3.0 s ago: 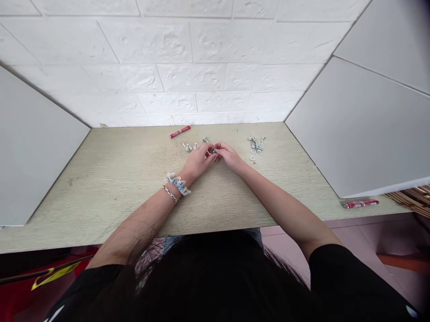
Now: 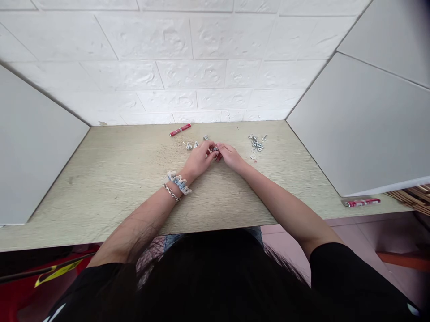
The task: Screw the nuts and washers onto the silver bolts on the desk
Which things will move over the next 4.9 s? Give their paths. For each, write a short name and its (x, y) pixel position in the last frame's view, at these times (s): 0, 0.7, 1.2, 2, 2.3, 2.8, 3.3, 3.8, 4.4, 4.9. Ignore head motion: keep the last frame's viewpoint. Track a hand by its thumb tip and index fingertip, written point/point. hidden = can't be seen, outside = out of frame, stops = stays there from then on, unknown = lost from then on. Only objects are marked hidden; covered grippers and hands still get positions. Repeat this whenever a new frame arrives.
silver bolt with nut and washers: (214, 149) (214, 150) (214, 149) (215, 150) (215, 150) (215, 150) (216, 151) (216, 153) (210, 174) (212, 163)
left hand: (215, 152)/(217, 148) (215, 152)/(218, 148) (216, 152)/(218, 149) (217, 152)/(217, 148) (217, 152)/(218, 149) (216, 152)/(216, 149) (217, 152)/(215, 150) (215, 149)/(214, 150) (210, 149)/(214, 149) (205, 148)/(212, 148)
right hand: (213, 141)/(213, 152) (216, 150)/(216, 147) (215, 145)/(213, 150) (217, 148)/(215, 149) (214, 139)/(212, 154) (212, 143)/(215, 152) (212, 143)/(216, 153) (211, 144)/(215, 152) (213, 155)/(212, 160) (209, 167)/(213, 169)

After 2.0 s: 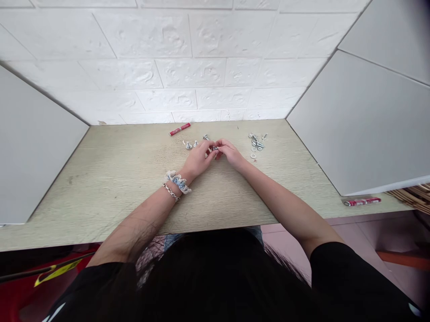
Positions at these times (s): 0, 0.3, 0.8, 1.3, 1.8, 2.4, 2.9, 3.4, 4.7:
silver bolt with nut and washers: (215, 149) (215, 149) (215, 149) (216, 150) (216, 152) (210, 173) (212, 162) (215, 150) (213, 148)
left hand: (217, 151)/(217, 147) (217, 152)/(218, 148) (216, 151)/(216, 149) (216, 151)/(215, 149) (215, 148)/(214, 149) (210, 148)/(214, 148) (205, 148)/(212, 147) (218, 156)/(217, 149) (214, 150)/(213, 147)
right hand: (217, 147)/(215, 148) (214, 138)/(212, 153) (212, 142)/(214, 152) (211, 142)/(216, 152) (211, 143)/(214, 152) (213, 154)/(212, 160) (209, 166)/(212, 168) (212, 145)/(219, 148) (213, 143)/(213, 150)

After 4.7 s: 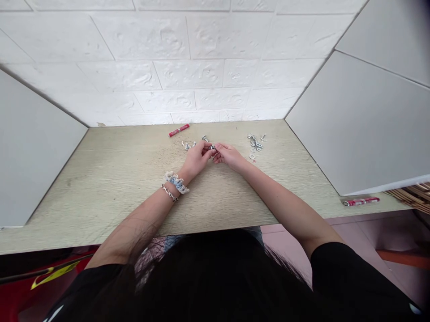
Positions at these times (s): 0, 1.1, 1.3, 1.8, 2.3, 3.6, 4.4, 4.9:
left hand: (213, 151)/(212, 148) (215, 146)/(212, 154) (212, 146)/(209, 156) (210, 142)/(208, 154) (210, 143)/(209, 154) stops

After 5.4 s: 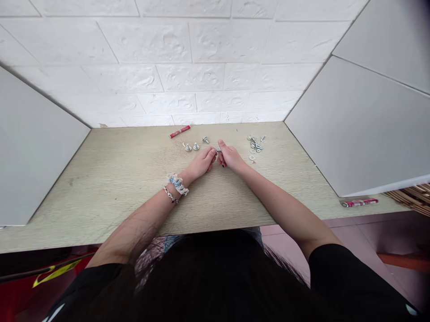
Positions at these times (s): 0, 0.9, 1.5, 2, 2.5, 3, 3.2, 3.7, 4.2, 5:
right hand: (217, 137)/(221, 160) (217, 136)/(221, 156) (216, 143)/(224, 158) (213, 145)/(216, 151) (216, 153)/(216, 144) (220, 143)/(218, 151) (220, 135)/(222, 157) (214, 144)/(217, 154) (213, 151)/(215, 148) (223, 132)/(223, 158)

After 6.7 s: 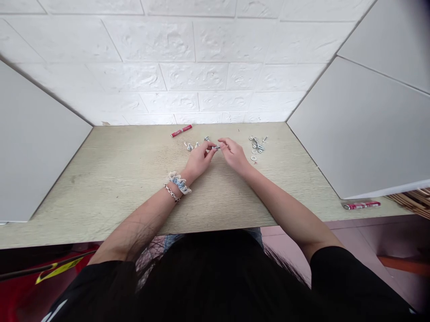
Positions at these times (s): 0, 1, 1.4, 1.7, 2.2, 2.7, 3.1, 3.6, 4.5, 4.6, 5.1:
silver bolt with nut and washers: (216, 148) (216, 151) (215, 152) (213, 152) (212, 154) (212, 154) (217, 154) hidden hidden hidden (265, 151)
left hand: (215, 150)/(216, 148) (214, 152)/(216, 150) (214, 153)/(218, 151) (213, 154)/(215, 157) (211, 156)/(214, 160) (212, 156)/(212, 161) (212, 157)/(214, 160) (209, 157)/(211, 142) (208, 152)/(211, 150) (204, 151)/(207, 145) (198, 147)/(199, 148)
right hand: (219, 144)/(215, 144) (219, 146)/(216, 147) (217, 147)/(215, 149) (213, 150)/(212, 147) (214, 159)/(213, 160) (215, 158)/(213, 160) (214, 155)/(211, 152) (215, 154)/(212, 154) (254, 141)/(249, 141) (255, 141)/(249, 140) (244, 141)/(238, 138)

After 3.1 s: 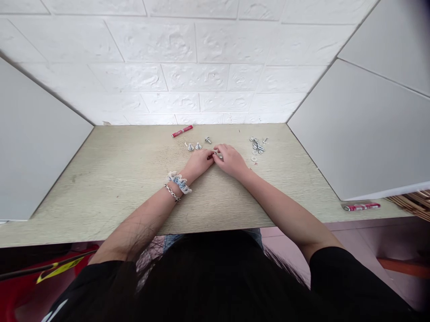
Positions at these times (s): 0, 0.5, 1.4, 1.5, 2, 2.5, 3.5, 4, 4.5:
silver bolt with nut and washers: (218, 154) hidden hidden hidden (266, 152) stops
silver bolt with nut and washers: (198, 147) (198, 147) (198, 147) (198, 147) (198, 147) (201, 146) (215, 150) stops
left hand: (212, 157)/(215, 160) (210, 157)/(212, 142) (209, 153)/(212, 151) (205, 151)/(208, 146) (199, 147)/(200, 148) (203, 147)/(204, 148) (216, 155)/(216, 148) (214, 154)/(219, 148) (216, 154)/(220, 148)
right hand: (215, 155)/(212, 152) (215, 154)/(213, 154) (255, 141)/(250, 142) (256, 141)/(250, 141) (245, 142)/(239, 139) (224, 148)/(220, 146) (219, 148)/(220, 155) (216, 151)/(215, 151) (217, 151)/(216, 154)

